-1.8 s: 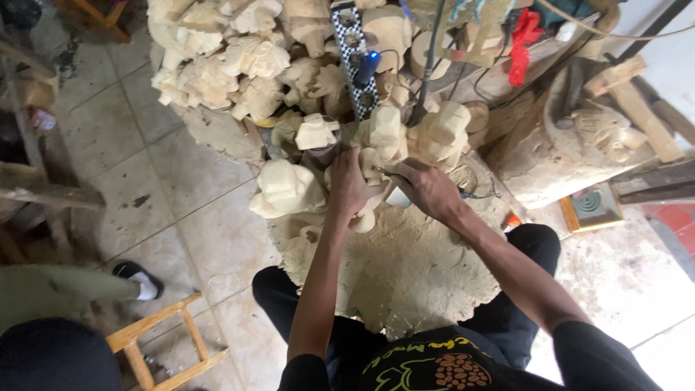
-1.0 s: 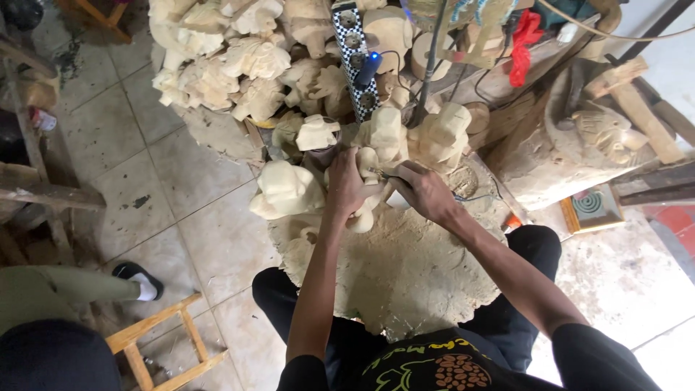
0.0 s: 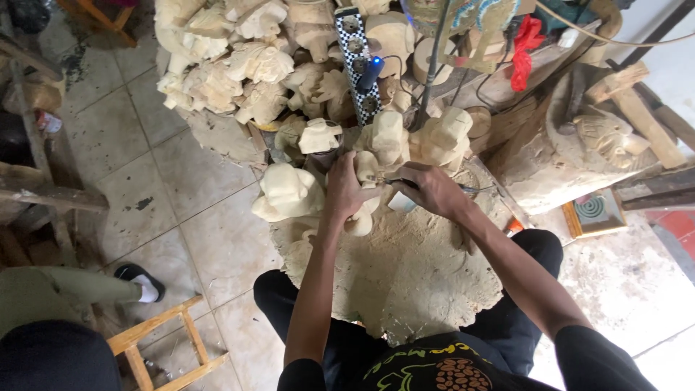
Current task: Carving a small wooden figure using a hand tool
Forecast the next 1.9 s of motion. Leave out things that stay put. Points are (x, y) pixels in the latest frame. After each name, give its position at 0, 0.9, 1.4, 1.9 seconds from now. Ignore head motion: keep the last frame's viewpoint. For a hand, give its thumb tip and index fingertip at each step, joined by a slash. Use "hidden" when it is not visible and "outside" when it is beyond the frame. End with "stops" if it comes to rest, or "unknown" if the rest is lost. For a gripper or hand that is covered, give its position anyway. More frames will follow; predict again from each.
small pale wooden figure: (366, 184) (378, 191) stops
left hand: (384, 190)/(358, 152) (387, 203)/(373, 163) stops

